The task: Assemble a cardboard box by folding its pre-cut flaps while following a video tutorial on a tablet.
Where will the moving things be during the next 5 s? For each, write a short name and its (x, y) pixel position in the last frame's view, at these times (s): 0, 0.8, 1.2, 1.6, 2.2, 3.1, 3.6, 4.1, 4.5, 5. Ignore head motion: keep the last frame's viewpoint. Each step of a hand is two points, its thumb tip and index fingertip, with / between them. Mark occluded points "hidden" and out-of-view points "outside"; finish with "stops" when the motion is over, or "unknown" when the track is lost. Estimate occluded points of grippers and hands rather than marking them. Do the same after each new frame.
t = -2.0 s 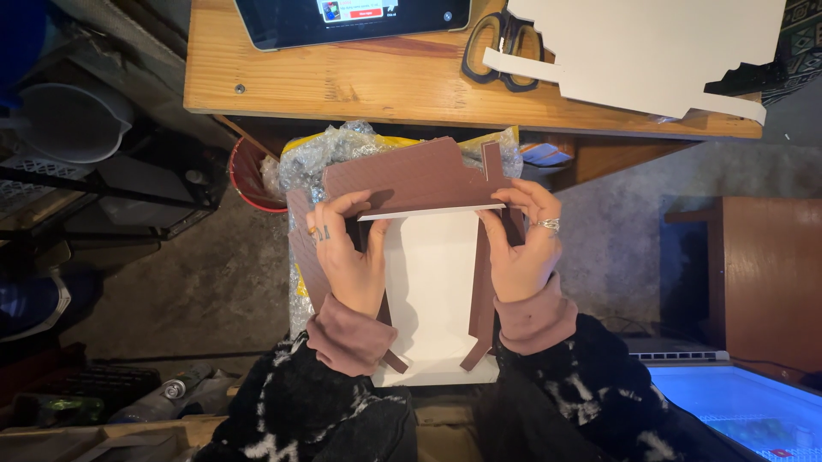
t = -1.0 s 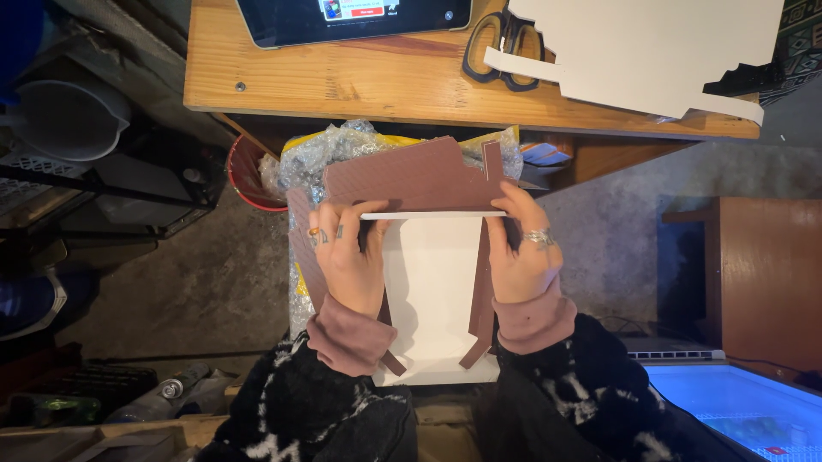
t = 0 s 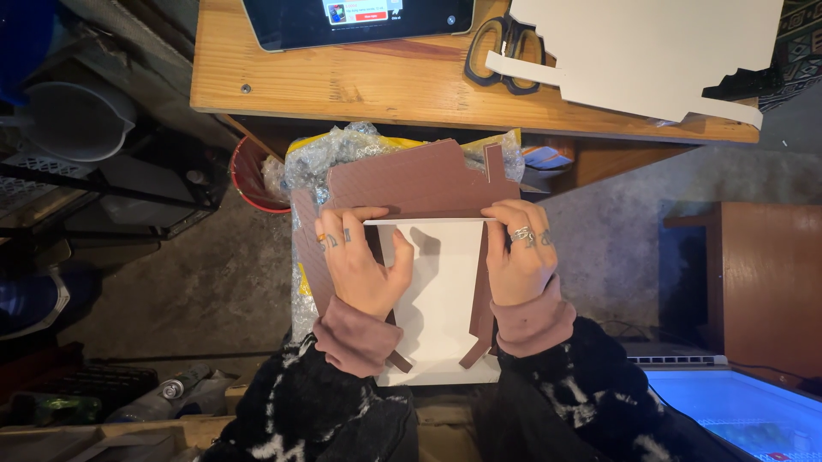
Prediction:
brown and white cardboard box: (435, 293) (436, 294) (435, 294) (436, 295) (436, 295) (437, 294) (438, 296) (463, 269) (457, 239) (442, 226)
left hand: (398, 223)/(384, 219) (363, 220)/(386, 216) (361, 224)/(386, 232) (380, 241)/(387, 236) (400, 218)/(391, 208) (416, 210)/(407, 212) (417, 211)/(446, 215) (384, 242)/(415, 198) (382, 242)/(394, 232) (421, 320)/(420, 315)
right hand: (493, 206)/(483, 213) (492, 204)/(487, 189) (492, 206)/(482, 216) (485, 224)/(482, 228) (470, 210)/(475, 205) (479, 206)/(475, 197) (484, 261)/(497, 215) (516, 221)/(512, 202) (479, 159)/(476, 167) (440, 337)/(453, 313)

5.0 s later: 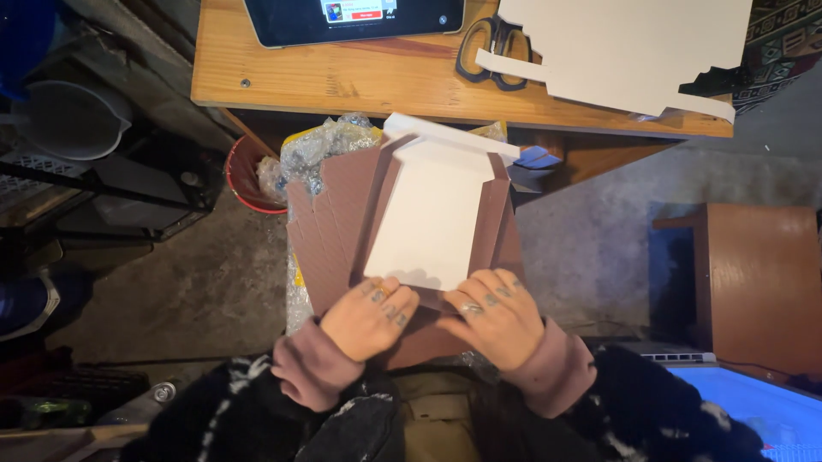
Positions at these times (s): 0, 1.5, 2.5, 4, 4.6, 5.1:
brown and white cardboard box: (434, 214) (420, 235) stops
left hand: (415, 304)/(413, 301) (437, 317)/(415, 320) (438, 332)/(374, 244) (434, 317)/(426, 315) (431, 316)/(418, 313) (436, 323)/(397, 321)
right hand: (433, 321)/(445, 297) (483, 252)/(500, 219) (484, 247)/(484, 231) (473, 246)/(471, 237) (480, 313)/(481, 302) (467, 310)/(483, 309)

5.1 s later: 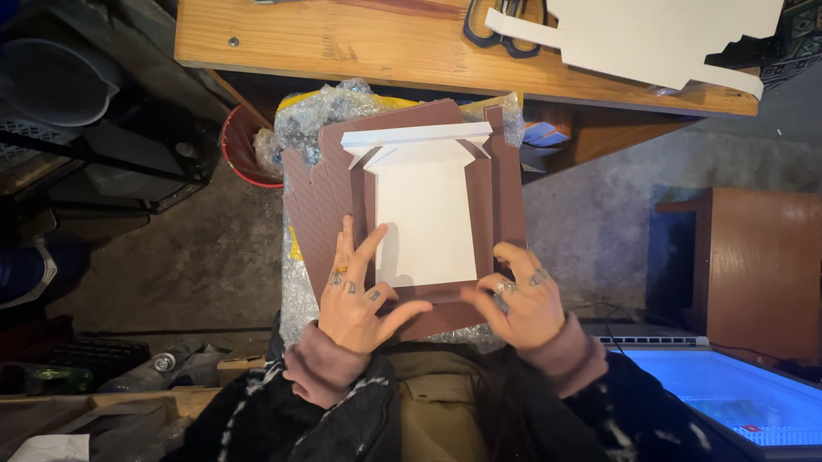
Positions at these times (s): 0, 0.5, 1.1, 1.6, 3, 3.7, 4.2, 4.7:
left hand: (433, 302)/(393, 298) (355, 207)/(344, 171) (353, 199)/(351, 173) (378, 181)/(413, 155) (378, 184)/(493, 181) (376, 184)/(492, 183) (383, 177)/(494, 184) (373, 185)/(495, 184)
right hand: (465, 289)/(482, 288) (474, 200)/(495, 187) (487, 194)/(490, 189) (488, 193)/(489, 189) (471, 288)/(453, 281) (400, 291)/(389, 287) (396, 285)/(385, 293) (412, 283)/(401, 288)

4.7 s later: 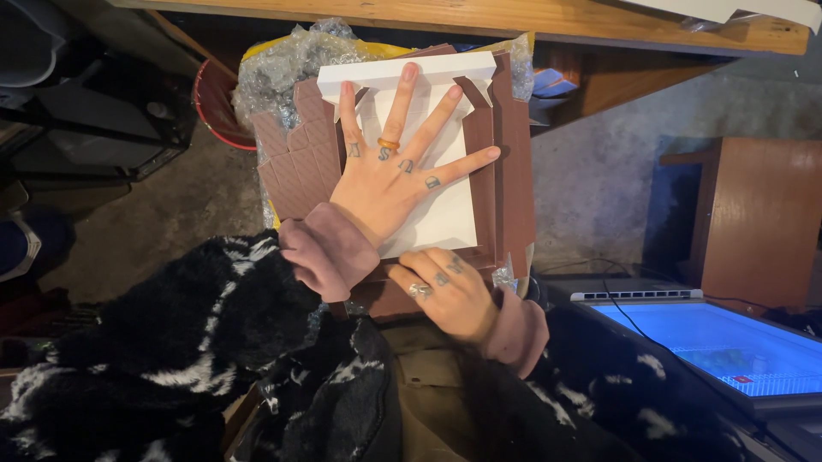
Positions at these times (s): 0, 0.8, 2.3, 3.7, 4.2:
left hand: (355, 153)/(500, 149) (368, 146)/(501, 154) (451, 288)/(496, 155) (444, 293)/(446, 197) (427, 288)/(483, 167)
right hand: (405, 264)/(394, 269) (413, 276)/(430, 266) (432, 271)/(430, 244) (432, 274)/(457, 249) (497, 183)/(494, 181)

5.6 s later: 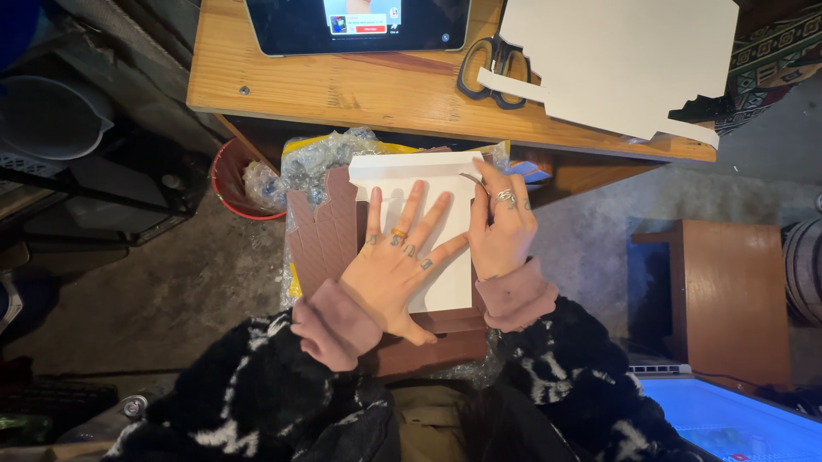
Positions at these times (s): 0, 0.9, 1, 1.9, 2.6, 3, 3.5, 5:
brown and white cardboard box: (419, 239) (428, 242) (429, 244) (430, 240) (431, 243) (432, 245) (430, 245) (428, 256)
left hand: (434, 347)/(469, 233) (439, 344)/(380, 225) (442, 344)/(381, 228) (357, 205)/(358, 184) (382, 198)/(380, 194) (386, 195)/(380, 199) (388, 192)/(363, 192) (381, 195)/(374, 193)
right hand: (485, 185)/(477, 163) (489, 195)/(484, 179) (489, 195)/(483, 180) (495, 194)/(488, 175) (491, 199)/(475, 201) (478, 200)/(474, 205) (489, 199)/(470, 200) (486, 191)/(495, 184)

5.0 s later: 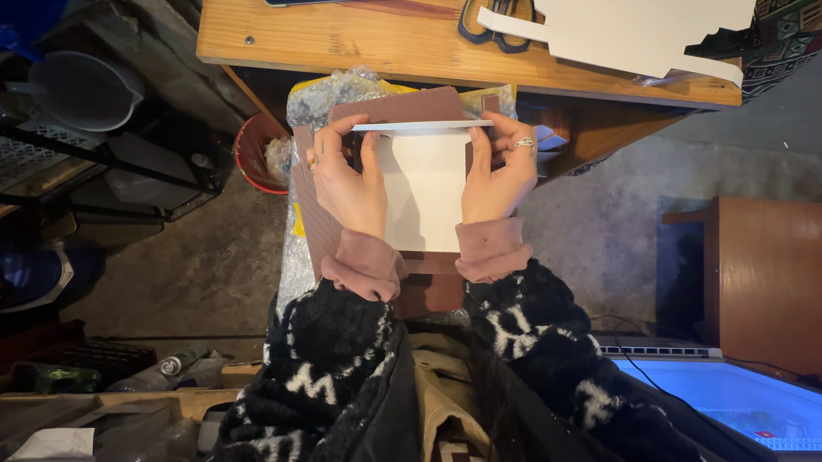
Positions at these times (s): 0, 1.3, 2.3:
brown and white cardboard box: (421, 193) (421, 195) (388, 276)
left hand: (374, 128)/(366, 126) (369, 138)/(368, 132) (338, 240)/(338, 214)
right hand: (481, 126)/(490, 117) (476, 133)/(464, 136) (433, 226)/(415, 216)

